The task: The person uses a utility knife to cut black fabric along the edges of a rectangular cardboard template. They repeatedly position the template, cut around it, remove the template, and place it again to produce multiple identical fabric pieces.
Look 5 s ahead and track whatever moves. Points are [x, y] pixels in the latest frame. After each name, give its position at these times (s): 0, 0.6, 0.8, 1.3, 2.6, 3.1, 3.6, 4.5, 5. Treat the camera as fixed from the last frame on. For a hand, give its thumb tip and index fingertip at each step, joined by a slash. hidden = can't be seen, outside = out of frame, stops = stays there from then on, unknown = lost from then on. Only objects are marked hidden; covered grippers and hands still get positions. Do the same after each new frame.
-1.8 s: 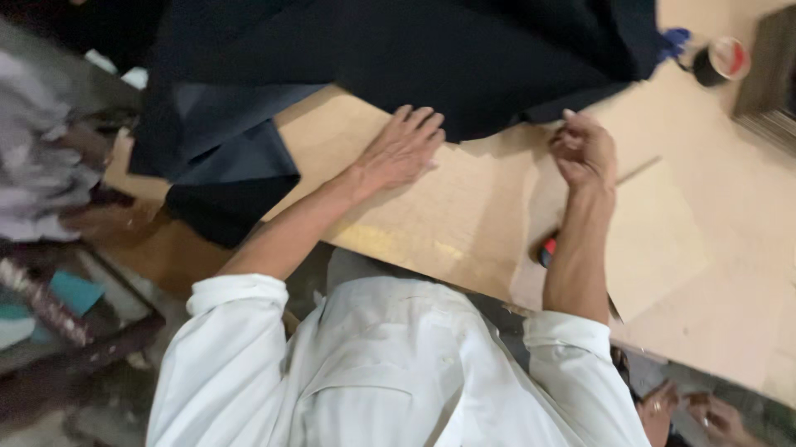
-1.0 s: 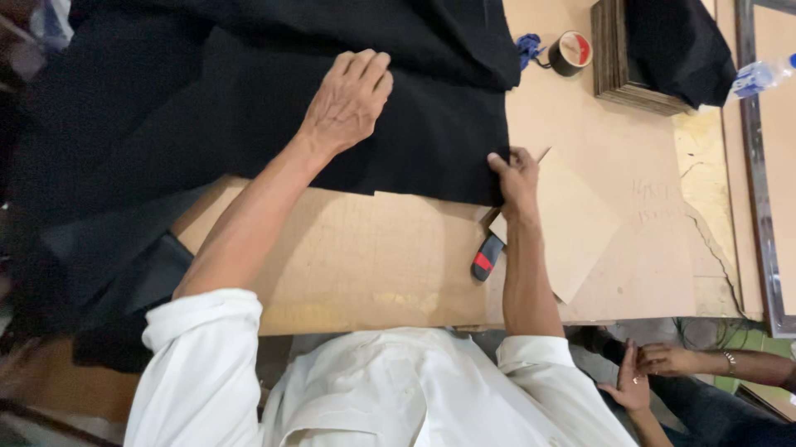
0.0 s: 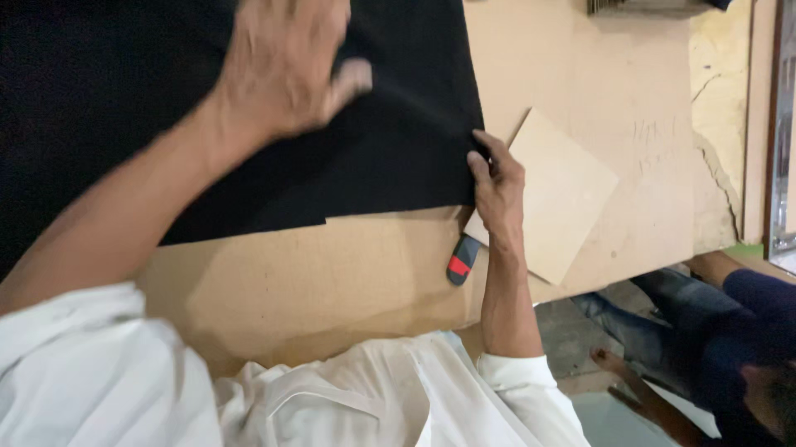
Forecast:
large black fabric sheet: [211, 99] [256, 193] [252, 181] [203, 243] stops
rectangular cardboard template: [547, 196] [547, 196] [547, 196] [541, 195] [423, 143] [398, 163] [392, 149] [388, 157] [389, 156]
red and black utility knife: [464, 257] [464, 257] [464, 257] [464, 257] [464, 257] [477, 225] [555, 197] stops
right hand: [470, 156]/[473, 133] [481, 186]/[502, 158] [546, 238]/[588, 233] [549, 264]/[578, 264] [507, 196]/[510, 175] [457, 243]/[502, 220] [492, 194]/[497, 169] [472, 173]/[476, 147] [471, 178]/[476, 153]

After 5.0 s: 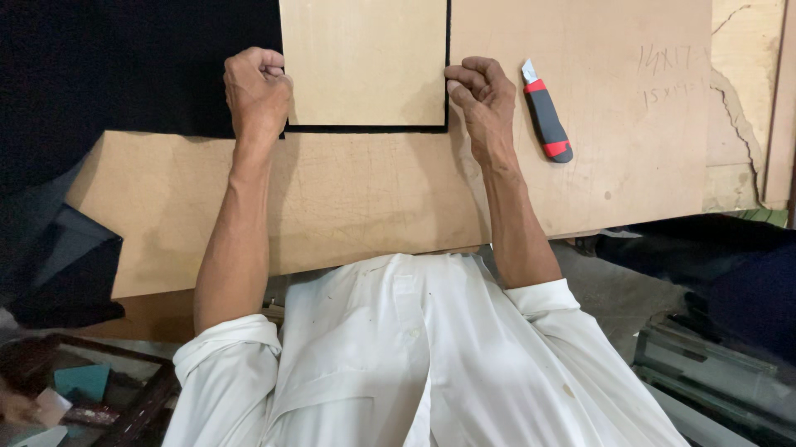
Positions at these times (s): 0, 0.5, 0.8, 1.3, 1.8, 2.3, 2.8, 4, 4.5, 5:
large black fabric sheet: [124, 75] [124, 75] [124, 75] [124, 75] [124, 75] [124, 75] [124, 75] [124, 75] [124, 75] outside
red and black utility knife: [546, 114] [546, 114] [546, 114] [546, 114] [546, 114] [538, 110] [525, 76] [550, 92] outside outside
left hand: [279, 78]/[285, 64] [283, 78]/[286, 63] [282, 79]/[286, 64] [282, 79]/[282, 66] [281, 79]/[280, 65] [422, 75]/[411, 14] [427, 72]/[409, 19] [378, 18]/outside outside outside
right hand: [454, 86]/[462, 60] [455, 88]/[461, 64] [456, 88]/[461, 65] [452, 88]/[458, 66] [455, 92]/[465, 64] [527, 139]/[560, 109] outside [550, 105]/[560, 88] outside outside

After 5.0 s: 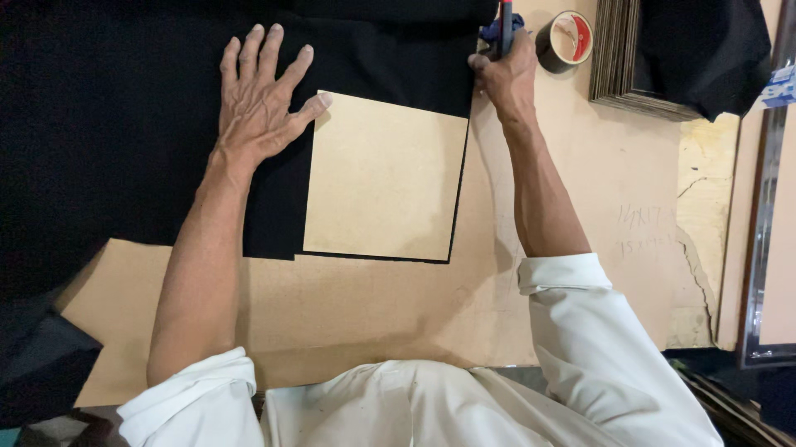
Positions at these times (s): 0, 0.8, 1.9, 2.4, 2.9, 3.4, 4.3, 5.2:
large black fabric sheet: [174, 112] [174, 150] [174, 150] [174, 150] [174, 150] [174, 150] [174, 150] [76, 135]
red and black utility knife: [506, 27] [507, 31] [366, 80] [360, 82] [358, 82] [378, 87] [513, 120] [427, 191]
left hand: [332, 100]/[309, 51] [342, 115]/[307, 48] [416, 190]/[371, 113] [391, 172]/[357, 116] [407, 194]/[361, 117] [407, 193]/[362, 118] [404, 196]/[356, 117] [303, 48]/[346, 27]
right hand: [474, 57]/[494, 47] [484, 57]/[503, 41] [388, 94]/[366, 60] [382, 92]/[360, 62] [383, 91]/[361, 66] [403, 100]/[380, 70] [539, 131]/[523, 108] [422, 206]/[435, 187]

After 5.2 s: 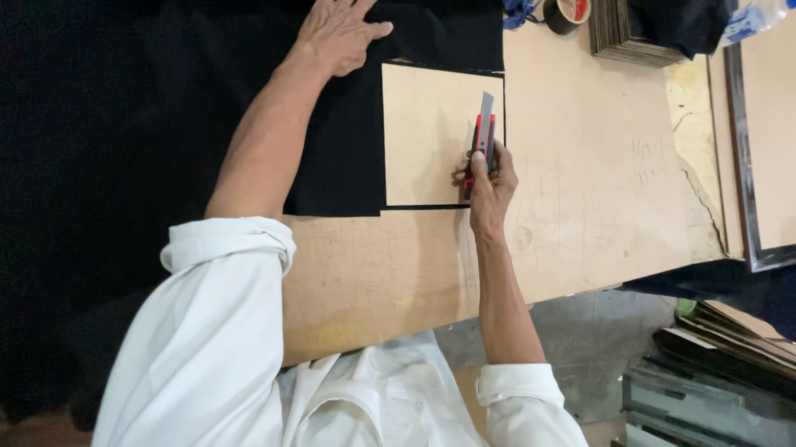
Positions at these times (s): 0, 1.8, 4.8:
large black fabric sheet: [174, 130] [162, 116] [147, 126]
red and black utility knife: [481, 143] [434, 126] [375, 269]
left hand: [364, 33]/[400, 11] [381, 56]/[381, 33] [373, 117]/[362, 95]
right hand: [480, 156]/[486, 140] [426, 130]/[432, 121] [398, 286]/[404, 251]

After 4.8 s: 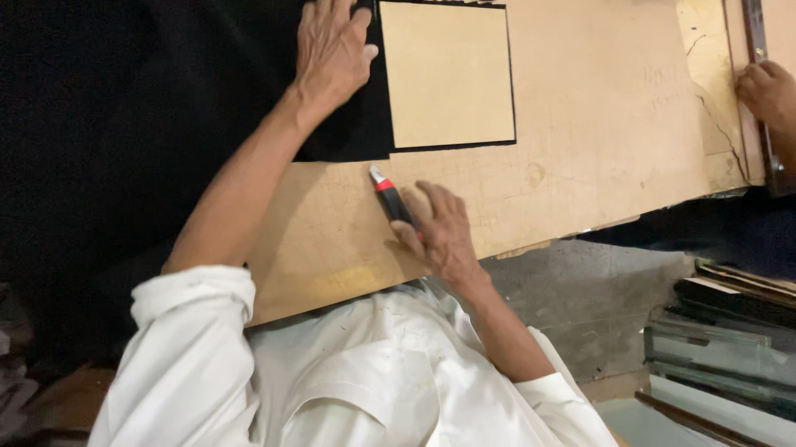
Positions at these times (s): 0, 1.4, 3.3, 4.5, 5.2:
large black fabric sheet: [149, 112] [149, 112] [149, 112] [212, 81] [235, 108]
rectangular cardboard template: [449, 76] [485, 99] [441, 90] [528, 134] [528, 134]
rectangular black fabric piece: [448, 148] [448, 148] hidden outside outside
left hand: [382, 59]/[371, 38] [459, 160]/[439, 141] [407, 147]/[390, 130] [203, 226]/[185, 215] [187, 251]/[182, 239]
right hand: [418, 219]/[421, 184] [537, 130]/[542, 117] unknown

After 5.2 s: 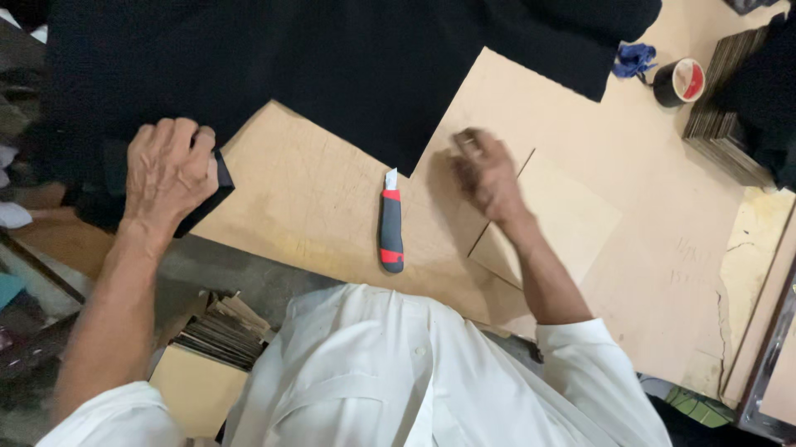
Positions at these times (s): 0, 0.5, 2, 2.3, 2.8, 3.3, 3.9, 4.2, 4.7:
large black fabric sheet: [323, 62] [309, 77] [280, 123] [280, 123] [280, 123] [280, 123] [280, 123] [280, 123] [287, 105]
rectangular cardboard template: [553, 223] [553, 223] [553, 223] [553, 223] [551, 214] [329, 35] outside [357, 25] [355, 24]
red and black utility knife: [391, 223] [391, 223] [391, 223] [391, 223] [391, 223] [418, 225] [511, 258] stops
left hand: [202, 148]/[205, 136] [203, 177]/[207, 170] [333, 268]/[329, 227] [486, 280]/[490, 234] [485, 231]/[491, 195] [223, 33]/outside outside outside [277, 19]/outside
right hand: [465, 154]/[465, 131] [435, 199]/[426, 172] [600, 223]/[634, 214] [569, 294]/[598, 291] [579, 295]/[598, 281] [412, 241]/[438, 211] [331, 193]/[370, 151] [366, 210]/[393, 177] [444, 179]/[475, 175]

